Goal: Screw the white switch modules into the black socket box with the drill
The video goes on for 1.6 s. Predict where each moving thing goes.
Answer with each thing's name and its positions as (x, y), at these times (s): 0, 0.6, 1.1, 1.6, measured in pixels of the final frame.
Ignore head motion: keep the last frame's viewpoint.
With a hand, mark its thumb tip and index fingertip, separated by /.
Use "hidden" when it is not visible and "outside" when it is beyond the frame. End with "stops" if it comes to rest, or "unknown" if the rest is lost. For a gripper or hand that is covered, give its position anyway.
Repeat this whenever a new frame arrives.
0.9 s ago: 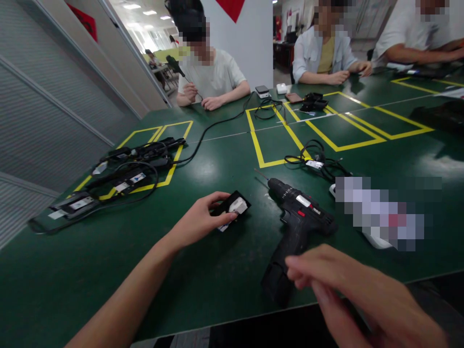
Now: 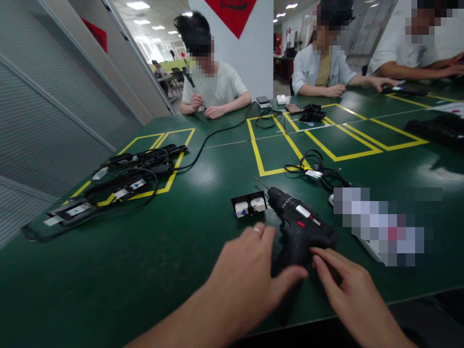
black socket box with white switch modules: (249, 205) (249, 205) (253, 206) (264, 206)
black cordless drill: (299, 230) (328, 231) (352, 251) (352, 255)
left hand: (297, 267)/(281, 235) (330, 322)/(308, 246) (261, 217)/(251, 194) (269, 219)/(263, 194)
right hand: (316, 259)/(307, 252) (327, 231)/(301, 225) (344, 262)/(316, 242) (360, 258)/(322, 248)

